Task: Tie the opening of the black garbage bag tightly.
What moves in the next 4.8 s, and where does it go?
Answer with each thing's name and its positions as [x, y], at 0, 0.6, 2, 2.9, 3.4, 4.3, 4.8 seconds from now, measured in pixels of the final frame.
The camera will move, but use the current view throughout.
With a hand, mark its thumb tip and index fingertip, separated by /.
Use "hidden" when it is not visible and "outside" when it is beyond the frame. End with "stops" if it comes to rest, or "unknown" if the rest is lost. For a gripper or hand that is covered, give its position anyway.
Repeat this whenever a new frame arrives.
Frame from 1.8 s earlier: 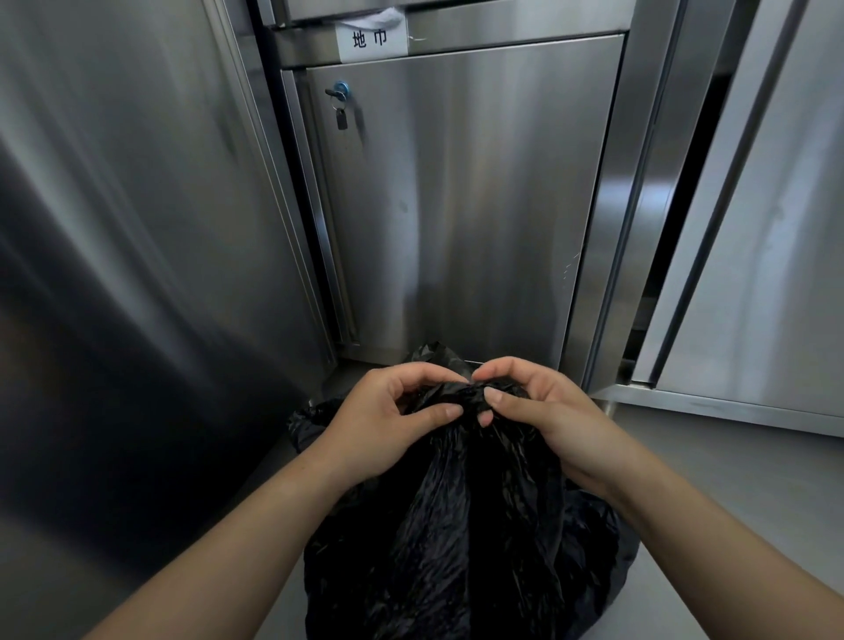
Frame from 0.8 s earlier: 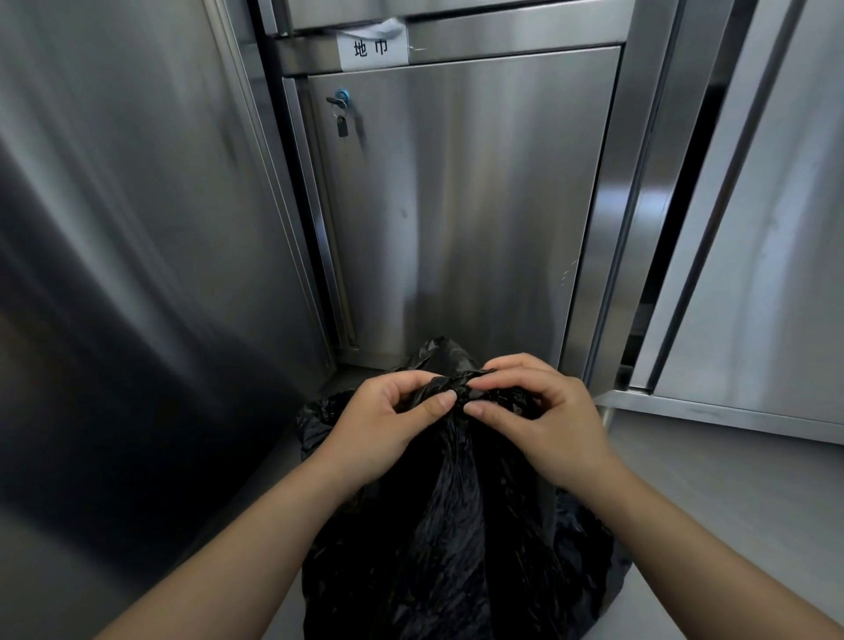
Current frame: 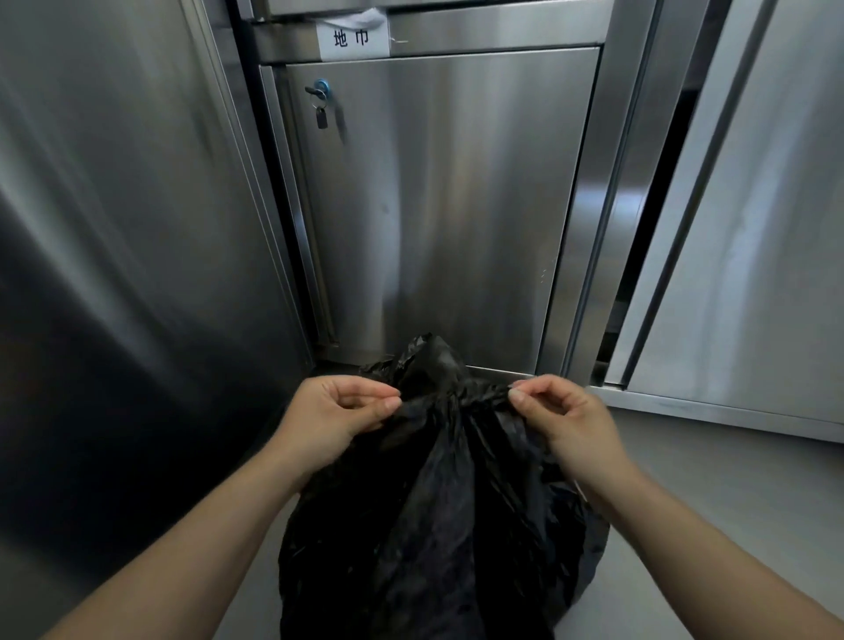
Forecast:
black garbage bag: [442, 508] [445, 505] [454, 541] [457, 529] stops
left hand: [399, 406]/[400, 400] [427, 437]/[431, 415] [438, 449]/[440, 439] [455, 438]/[461, 434] [426, 416]/[436, 416] [433, 456]/[430, 452] [380, 430]/[380, 433]
right hand: [506, 395]/[511, 398] [499, 417]/[516, 427] [539, 461]/[555, 468] [527, 438]/[545, 441] [560, 425]/[577, 427] [532, 460]/[547, 462] [590, 470]/[613, 486]

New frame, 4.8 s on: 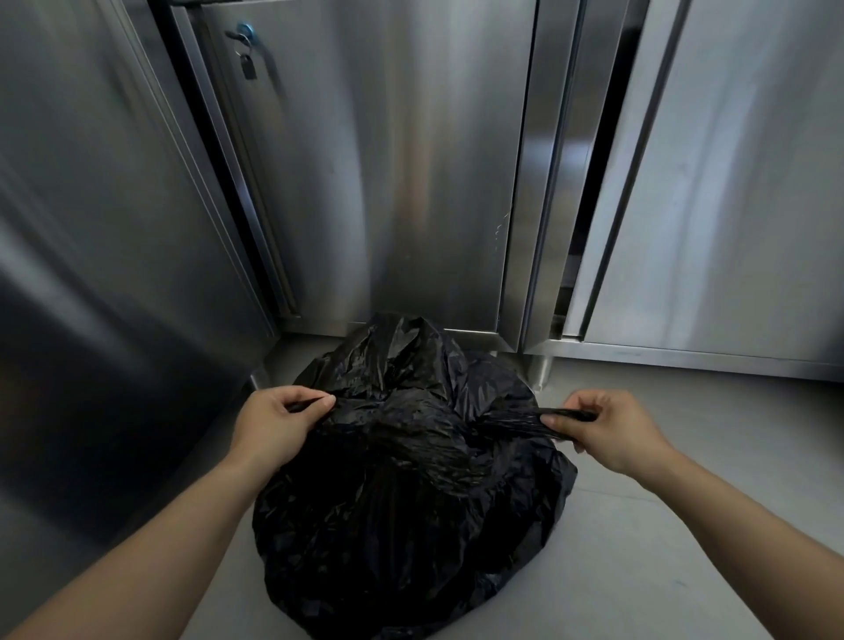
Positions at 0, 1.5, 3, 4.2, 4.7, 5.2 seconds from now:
left hand: [334, 394]/[334, 397] [383, 353]/[390, 371] [390, 370]/[388, 375] [393, 377]/[392, 371] [412, 406]/[404, 361] [375, 401]/[401, 368]
right hand: [538, 417]/[558, 430] [456, 369]/[456, 387] [442, 386]/[439, 376] [467, 363]/[457, 355] [430, 401]/[441, 380] [431, 411]/[448, 374]

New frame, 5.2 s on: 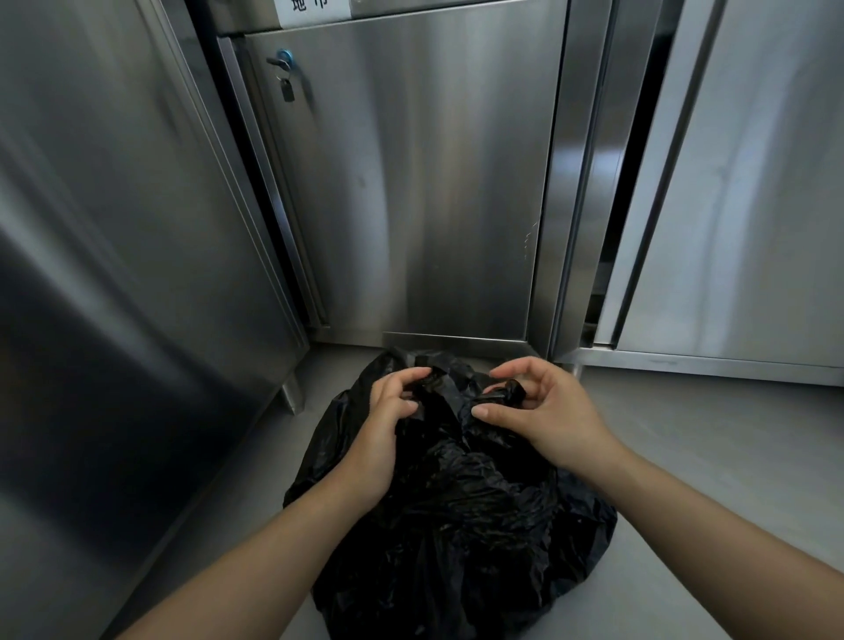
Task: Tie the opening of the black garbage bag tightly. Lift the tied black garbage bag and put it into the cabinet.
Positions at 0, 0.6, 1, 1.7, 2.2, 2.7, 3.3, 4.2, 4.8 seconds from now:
black garbage bag: [451, 501] [452, 523] [452, 536] [450, 529] [454, 525] [454, 533] [427, 464] hidden hidden
left hand: [415, 408]/[439, 376] [452, 434]/[447, 412] [449, 457]/[443, 441] [458, 480]/[450, 424] [450, 456]/[448, 426] [401, 466]/[402, 435] [374, 399]/[368, 364] unknown
right hand: [471, 418]/[486, 382] [460, 443]/[471, 389] [449, 472]/[453, 408] [460, 429]/[467, 399] [450, 514]/[451, 395] [426, 482]/[416, 439] [426, 403]/[428, 365] unknown

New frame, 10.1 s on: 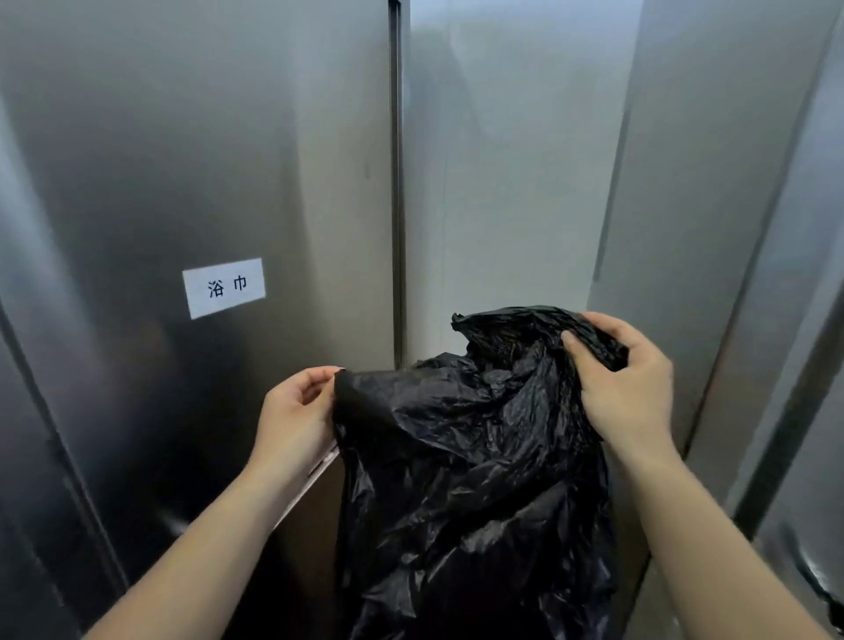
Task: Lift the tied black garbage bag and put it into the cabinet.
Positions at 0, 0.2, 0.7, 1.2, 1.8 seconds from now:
black garbage bag: [477, 488] [474, 411] [479, 330] [488, 356] [484, 396]
left hand: [344, 377]/[352, 377] [368, 307]/[375, 296] [395, 248]/[400, 247] [418, 303]/[422, 303] [424, 342]/[421, 341]
right hand: [564, 329]/[577, 320] [550, 271]/[558, 261] [557, 225]/[566, 212] [537, 273]/[543, 262] [506, 334]/[515, 322]

